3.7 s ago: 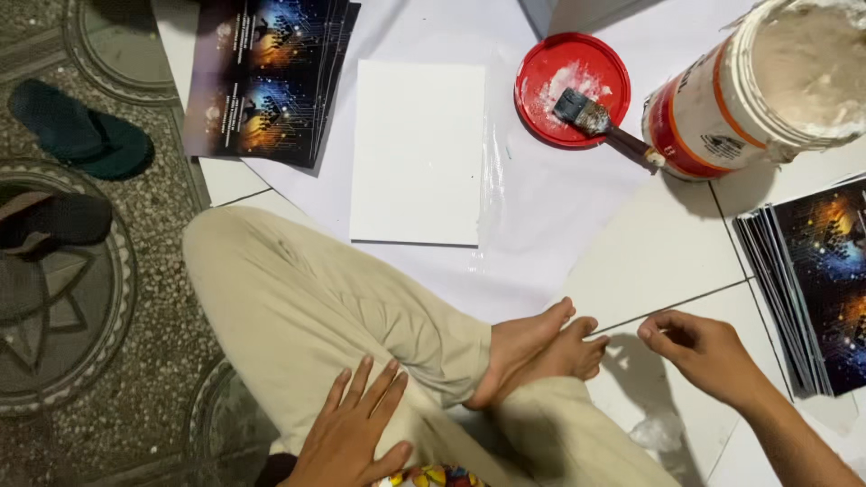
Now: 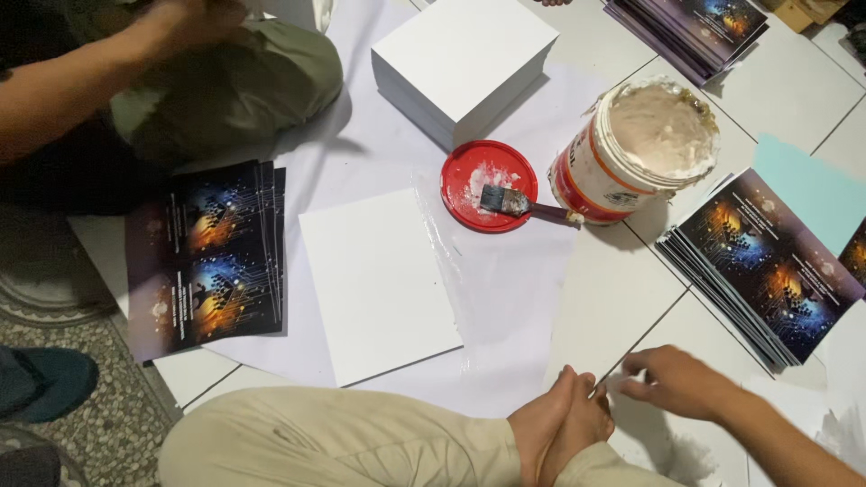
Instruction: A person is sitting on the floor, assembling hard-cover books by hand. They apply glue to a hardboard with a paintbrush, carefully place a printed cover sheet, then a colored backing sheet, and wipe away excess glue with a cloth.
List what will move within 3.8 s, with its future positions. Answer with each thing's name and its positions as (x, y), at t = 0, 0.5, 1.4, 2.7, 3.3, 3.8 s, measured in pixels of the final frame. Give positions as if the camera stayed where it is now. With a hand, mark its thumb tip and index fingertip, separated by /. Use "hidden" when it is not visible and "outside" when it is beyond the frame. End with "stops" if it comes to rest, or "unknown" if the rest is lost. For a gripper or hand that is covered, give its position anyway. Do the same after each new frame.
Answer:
glossy printed cover sheet: (199, 261) (199, 261) (212, 263) (385, 274) (381, 275) (393, 284)
left hand: (575, 374)/(609, 388) (371, 313)/(339, 276) (273, 283)/(275, 307) (345, 305)/(314, 278) (345, 307)/(316, 283) (345, 303)/(321, 287)
right hand: (618, 394)/(628, 389) (568, 391)/(590, 393) (616, 360)/(618, 363) (453, 278)/(458, 269) (412, 360)/(411, 334) (426, 366)/(417, 353)

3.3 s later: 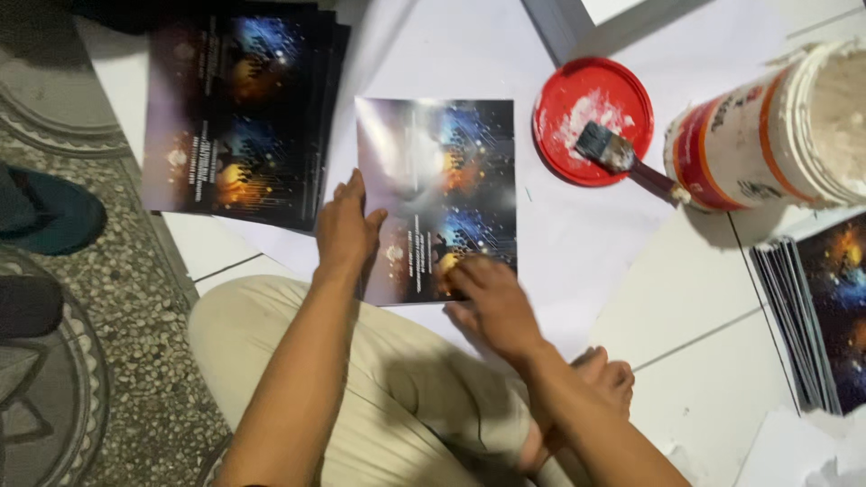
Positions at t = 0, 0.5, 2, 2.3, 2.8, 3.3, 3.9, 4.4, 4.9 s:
glossy printed cover sheet: (437, 200) (445, 212) (442, 223) (441, 221) (443, 219) (442, 199) (441, 203) (436, 196) (436, 196)
small crumpled white wiping cloth: (695, 482) (695, 482) (695, 482) (695, 482) (695, 482) (695, 482) (695, 482) (698, 435) (506, 223)
left hand: (383, 222)/(357, 183) (384, 216)/(361, 191) (384, 220)/(359, 201) (386, 221)/(362, 198) (386, 220)/(364, 202) (388, 225)/(383, 173) (417, 266)/(400, 187) (421, 265)/(412, 181) (411, 263)/(417, 183)
right hand: (446, 303)/(450, 274) (455, 309)/(450, 294) (476, 308)/(476, 309) (478, 310)/(474, 308) (478, 310)/(476, 309) (476, 310)/(476, 311) (623, 410)/(631, 394) (689, 420)/(687, 425) (480, 253)/(479, 240)

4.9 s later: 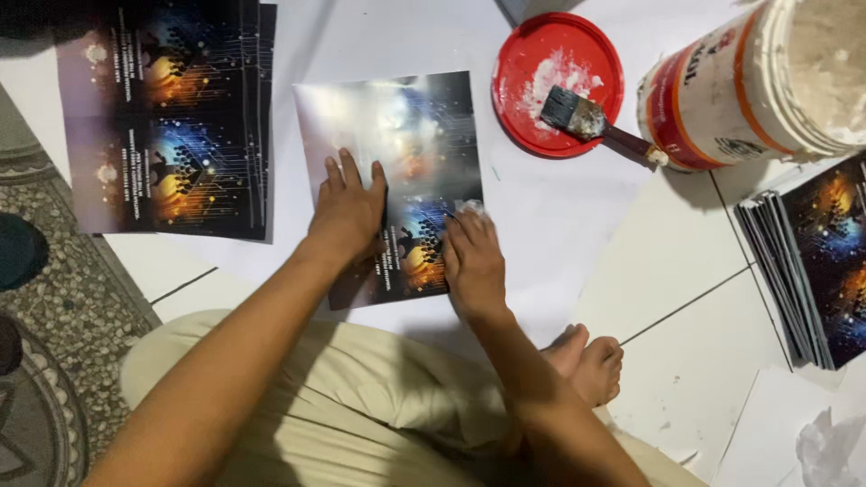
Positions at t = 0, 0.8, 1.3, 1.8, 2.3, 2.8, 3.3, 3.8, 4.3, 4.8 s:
small crumpled white wiping cloth: (470, 211) (460, 153) (464, 149) (469, 148) (475, 136) hidden hidden hidden hidden (486, 150)
left hand: (378, 260)/(375, 174) (376, 253)/(378, 175) (378, 254)/(378, 175) (380, 255)/(377, 179) (379, 256)/(375, 186) (383, 260)/(378, 182) (385, 261)/(377, 179) (383, 242)/(386, 177) (381, 248)/(381, 177) (400, 237)/(375, 166)
right hand: (447, 244)/(446, 230) (452, 195)/(442, 169) (451, 185)/(446, 164) (457, 182)/(449, 163) (456, 173)/(449, 158) (453, 154)/(443, 139) (448, 115)/(438, 99) (456, 145)/(448, 130) (454, 154)/(445, 141) (456, 162)/(470, 155)

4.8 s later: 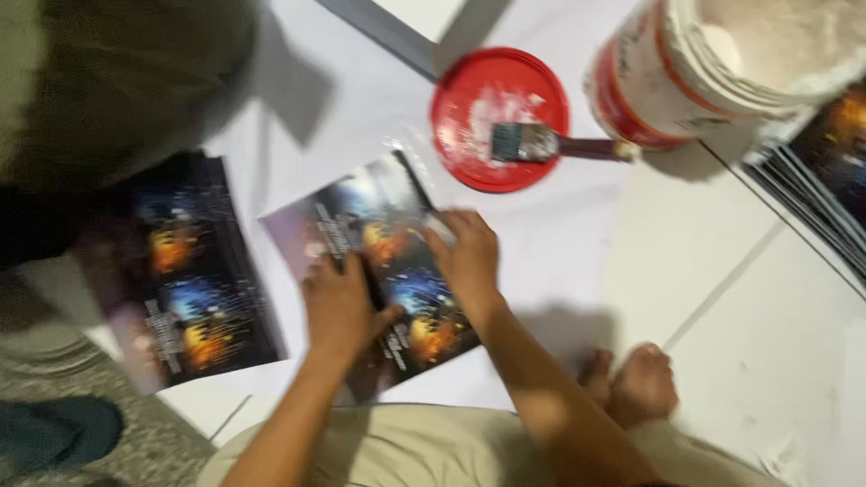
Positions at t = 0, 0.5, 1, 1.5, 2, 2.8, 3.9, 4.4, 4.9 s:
glossy printed cover sheet: (375, 271) (375, 271) (375, 271) (375, 271) (375, 271) (386, 262) (397, 270) (414, 258) (384, 266)
white paper booklet with teal backing: hidden hidden hidden hidden hidden hidden (349, 290) (370, 275) hidden
small crumpled white wiping cloth: (440, 226) (435, 234) (443, 237) (422, 197) (493, 339) (680, 324) (668, 313) stops
left hand: (399, 318)/(357, 261) (422, 314)/(402, 241) (406, 286)/(406, 236) (407, 294)/(408, 239) (444, 322)/(405, 234) (355, 311)/(321, 302) (357, 374)/(340, 307) (371, 323)/(326, 295) (355, 310)/(355, 300)
right hand: (427, 233)/(438, 221) (432, 244)/(438, 230) (439, 253)/(448, 241) (422, 210)/(428, 201) (489, 343)/(495, 336) (676, 347)/(683, 326) (361, 355)/(370, 314) (390, 330)/(382, 310) (359, 478)/(350, 426)

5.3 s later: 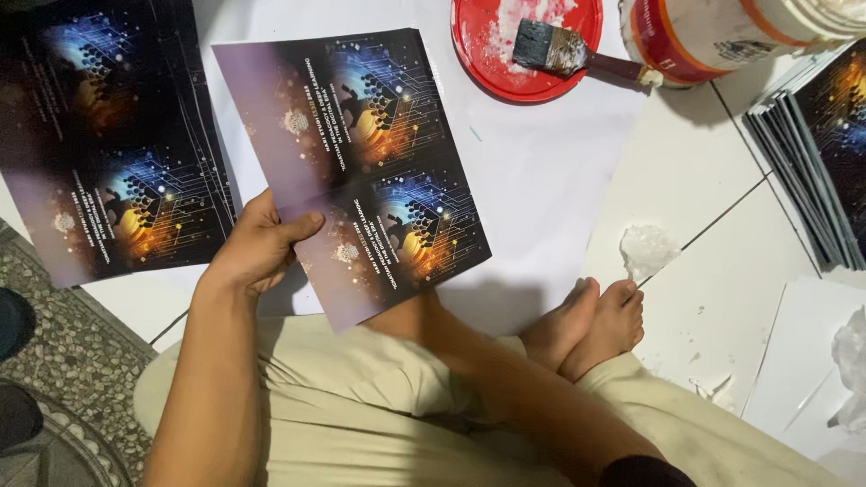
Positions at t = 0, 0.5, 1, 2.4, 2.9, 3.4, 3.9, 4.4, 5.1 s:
glossy printed cover sheet: (359, 176) (352, 171) (459, 185) hidden (734, 248) (743, 246) (742, 238) (756, 211) (723, 233)
white paper booklet with teal backing: hidden hidden (448, 172) outside (663, 220) (691, 212) stops
small crumpled white wiping cloth: (648, 252) (648, 252) (648, 252) hidden (805, 334) (748, 286) (737, 288) (763, 219) (730, 247)
left hand: (321, 221)/(317, 199) (324, 223)/(319, 209) (393, 221)/(396, 211) outside (617, 225)/(654, 225) (670, 287)/(717, 230) (662, 278)/(719, 228) (658, 278)/(712, 228) (678, 258)/(720, 228)
right hand: (337, 287)/(334, 286) (363, 243)/(336, 262) (328, 283)/(333, 314) (842, 329)/(822, 318) (790, 328)/(807, 322) (756, 281)/(748, 277) (743, 282)/(735, 282) (773, 218)/(763, 221) (730, 240)/(729, 237)

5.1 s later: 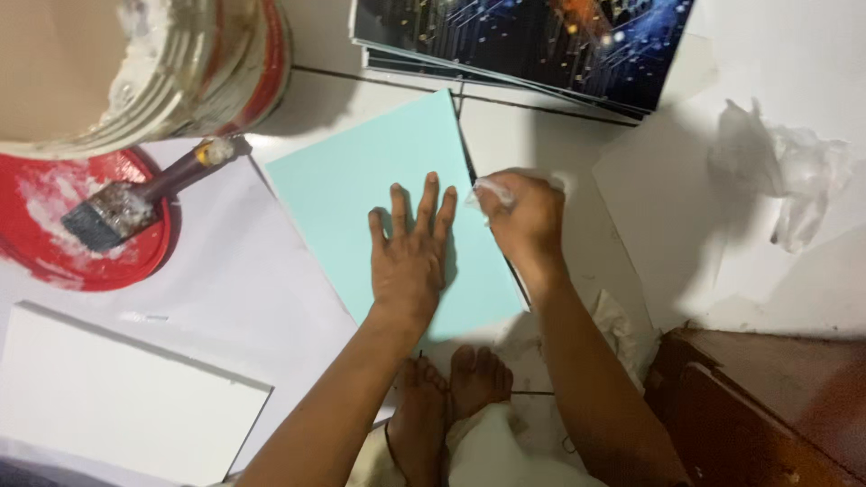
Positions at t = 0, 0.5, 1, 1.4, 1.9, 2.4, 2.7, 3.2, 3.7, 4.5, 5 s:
glossy printed cover sheet: (474, 183) (470, 172) (452, 137) (446, 118) (461, 148) (476, 182) (474, 184) (483, 199) stops
small crumpled white wiping cloth: (489, 193) (484, 172) (464, 143) (461, 125) (476, 162) (493, 199) (489, 200) (518, 274) (511, 261) (581, 268) (520, 239)
left hand: (420, 273)/(448, 201) (419, 271)/(448, 202) (420, 268)/(448, 200) (422, 270)/(448, 200) (426, 278)/(446, 201) (433, 285)/(446, 200) (440, 298)/(450, 199) (448, 302)/(452, 196) (447, 302)/(449, 196) (485, 308)/(472, 214) (496, 297)/(493, 219)
right hand: (478, 191)/(481, 183) (466, 173)/(472, 166) (465, 148)/(463, 145) (461, 128)/(459, 131) (470, 160)/(471, 167) (485, 202)/(489, 213) (485, 196)/(486, 203) (509, 277)/(509, 278) (507, 256)/(506, 266) (562, 268)/(579, 259) (519, 246)/(528, 231)

